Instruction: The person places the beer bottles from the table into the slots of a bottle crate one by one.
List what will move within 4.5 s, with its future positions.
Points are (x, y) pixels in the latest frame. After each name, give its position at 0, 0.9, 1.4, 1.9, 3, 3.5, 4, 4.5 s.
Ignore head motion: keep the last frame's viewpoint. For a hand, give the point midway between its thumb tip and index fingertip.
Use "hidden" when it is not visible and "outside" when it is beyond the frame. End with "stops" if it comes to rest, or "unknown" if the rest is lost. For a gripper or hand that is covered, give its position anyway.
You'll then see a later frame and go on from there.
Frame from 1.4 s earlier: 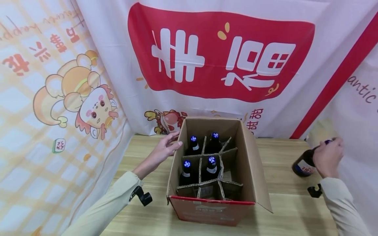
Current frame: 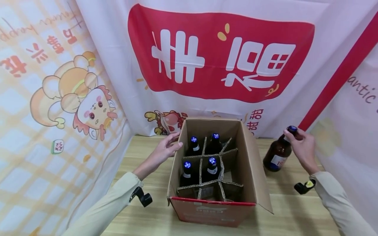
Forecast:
brown beer bottle with blue cap: (279, 151) (268, 121) (235, 124) (221, 166) (204, 180) (204, 184) (207, 191) (205, 193)
right hand: (283, 130) (285, 95) (272, 91) (221, 136) (195, 162) (197, 170) (207, 191) (212, 195)

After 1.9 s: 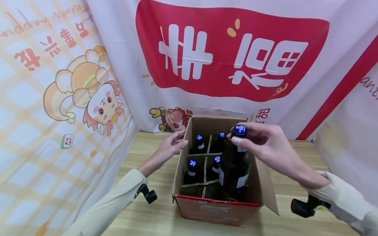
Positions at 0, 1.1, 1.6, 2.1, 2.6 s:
brown beer bottle with blue cap: (237, 168) (215, 180) (215, 184) (216, 191) (213, 193)
right hand: (230, 135) (202, 161) (204, 168) (213, 190) (218, 194)

